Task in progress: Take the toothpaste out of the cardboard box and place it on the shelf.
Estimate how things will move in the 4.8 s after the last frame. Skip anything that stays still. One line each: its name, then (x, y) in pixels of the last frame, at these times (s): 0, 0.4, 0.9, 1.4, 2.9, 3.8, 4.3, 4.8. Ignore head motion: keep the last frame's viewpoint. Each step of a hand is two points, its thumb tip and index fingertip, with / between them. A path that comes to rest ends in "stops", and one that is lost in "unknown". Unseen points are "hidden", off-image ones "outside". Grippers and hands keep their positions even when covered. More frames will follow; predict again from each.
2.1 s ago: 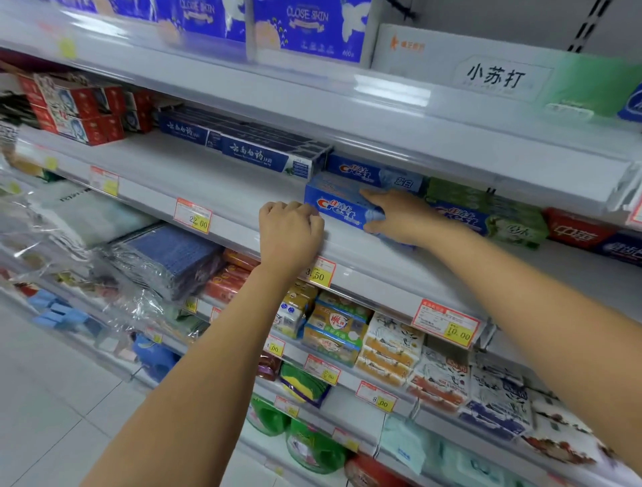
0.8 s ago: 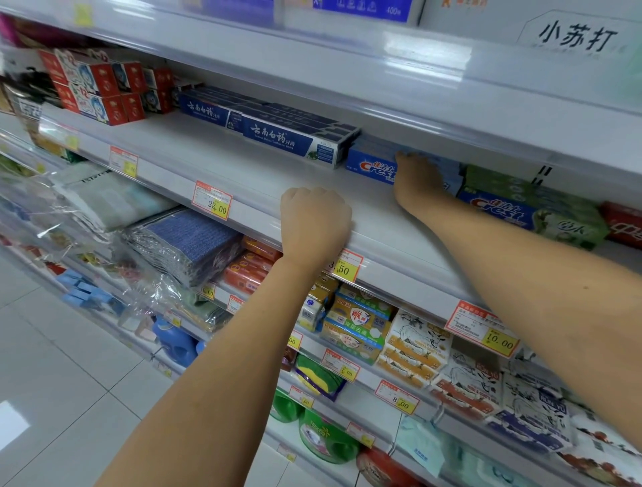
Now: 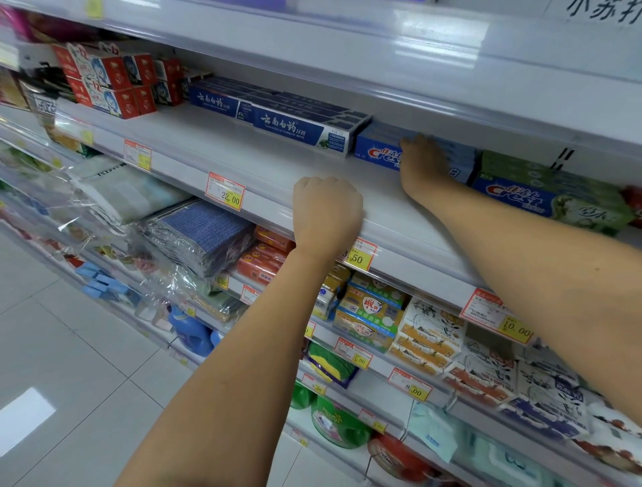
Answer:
left hand: (347, 187)/(351, 199) (419, 283)/(421, 265) outside outside outside outside outside outside
right hand: (409, 161)/(409, 146) (466, 261)/(499, 292) outside outside outside outside outside outside

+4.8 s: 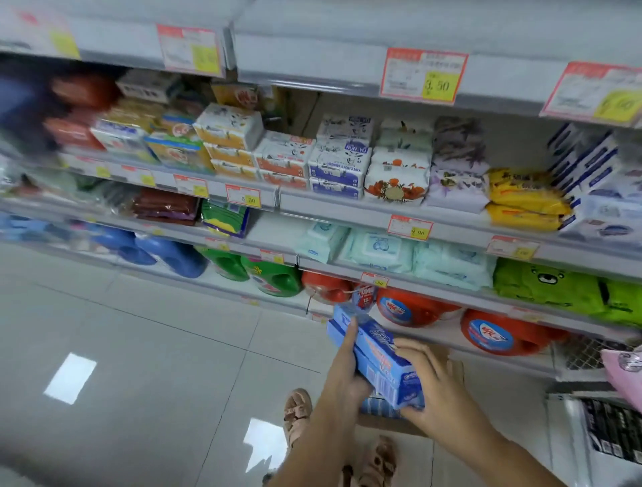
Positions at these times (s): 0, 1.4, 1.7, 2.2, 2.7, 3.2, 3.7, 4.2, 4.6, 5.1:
blue Crest toothpaste boxes: (376, 357) (283, 159) (257, 157) (198, 121) (146, 90) (44, 2) outside outside outside outside
left hand: (362, 320)/(384, 336) (154, 154)/(189, 150) (138, 143)/(177, 139) (134, 56)/(147, 88) outside/(91, 24) outside outside outside outside outside
right hand: (389, 404)/(383, 351) (351, 131)/(357, 120) (303, 129)/(305, 144) (284, 108)/(294, 131) (208, 69)/(233, 93) (91, 34)/outside outside outside outside outside

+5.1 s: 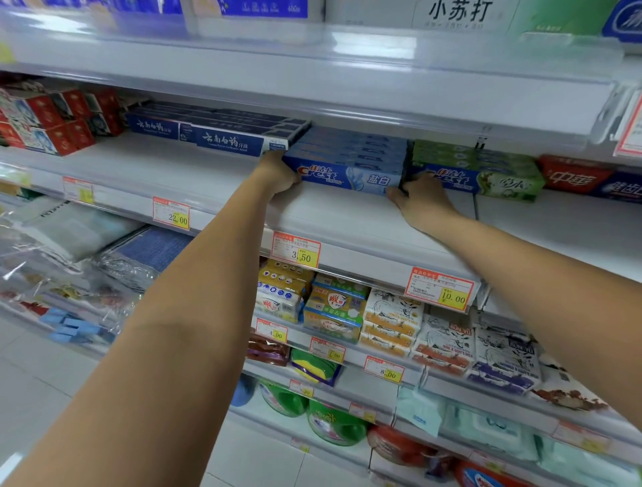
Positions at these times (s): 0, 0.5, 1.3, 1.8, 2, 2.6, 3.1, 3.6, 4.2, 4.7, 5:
left hand: (299, 172)/(292, 162) (285, 170)/(278, 166) outside outside outside outside outside outside outside outside outside
right hand: (387, 186)/(396, 192) (392, 185)/(404, 187) outside outside outside outside outside outside outside outside outside

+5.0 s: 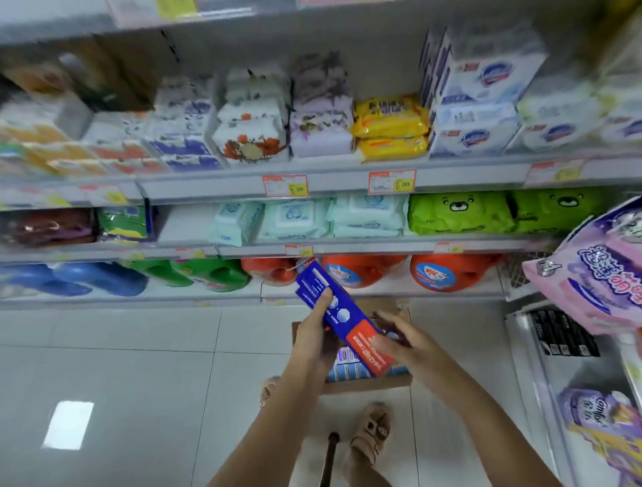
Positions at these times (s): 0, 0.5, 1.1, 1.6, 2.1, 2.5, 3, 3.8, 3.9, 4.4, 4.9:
red and blue Zhonghua toothpaste boxes: (346, 318) (244, 282) (210, 269) (190, 249) (157, 162) hidden outside outside outside outside outside
left hand: (338, 289)/(340, 302) (260, 263)/(273, 257) (194, 220)/(233, 238) (172, 165)/(217, 204) (239, 12)/(281, 18) unknown
right hand: (370, 343)/(367, 313) (247, 352)/(260, 262) (216, 271)/(218, 249) (204, 239)/(212, 222) unknown

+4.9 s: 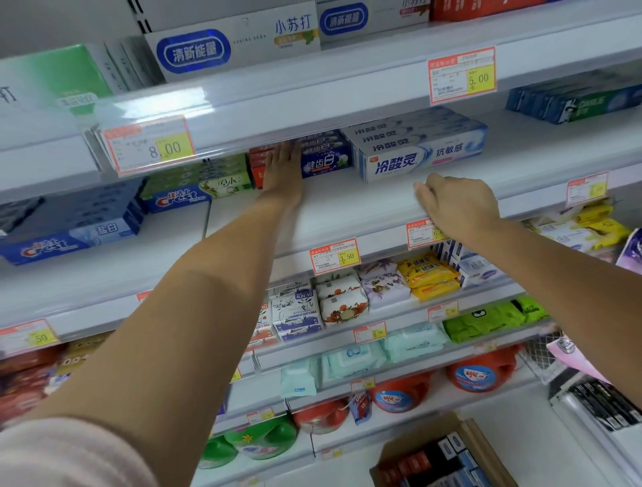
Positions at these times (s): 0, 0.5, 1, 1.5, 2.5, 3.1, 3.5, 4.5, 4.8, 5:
red Zhonghua toothpaste boxes: (418, 462) (418, 462) (418, 462) (418, 462) (422, 458) (472, 482) (491, 437) (517, 375) (548, 349) (573, 331)
left hand: (286, 178)/(295, 136) (418, 271)/(402, 291) (411, 426)/(418, 414) (390, 469)/(391, 485) (380, 475)/(379, 460) (456, 442)/(468, 471) (484, 412)/(480, 424) (470, 350)/(474, 360) (524, 330)/(509, 315) (552, 289)/(542, 284)
right hand: (422, 179)/(435, 187) (461, 194)/(478, 221) (491, 420)/(473, 398) (436, 471)/(432, 449) (416, 474)/(416, 457) outside/(474, 485) outside (557, 350)/(527, 348) (598, 335)/(554, 329) (619, 315)/(567, 311)

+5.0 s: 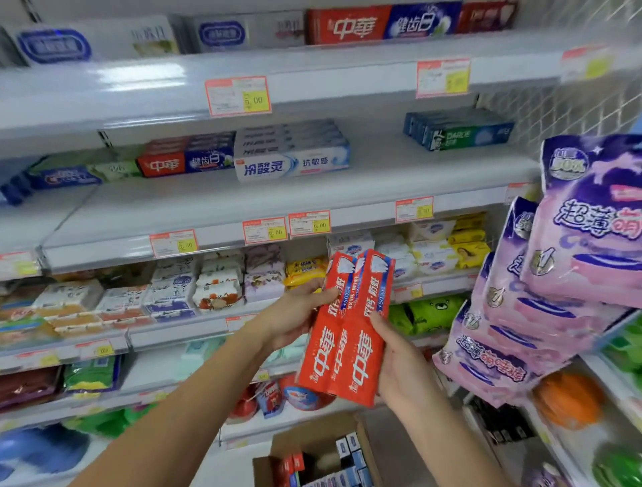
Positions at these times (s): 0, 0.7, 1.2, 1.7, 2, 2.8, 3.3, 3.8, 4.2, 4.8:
red Zhonghua toothpaste boxes: (348, 327) (522, 137) outside outside outside (502, 12) outside outside hidden hidden
left hand: (341, 290)/(347, 286) (524, 167)/(492, 93) outside outside (523, 8)/outside (483, 25)/(484, 13) (503, 6)/outside (459, 163)/(432, 182) (298, 361)/(307, 351) (266, 459)/(267, 454)
right hand: (366, 314)/(351, 310) (543, 134)/(484, 131) outside (609, 3)/(575, 46) (608, 7)/(575, 47) (605, 7)/(575, 45) (611, 3)/(576, 42) (543, 57)/(546, 24) (395, 353)/(371, 337) (315, 460)/(327, 451)

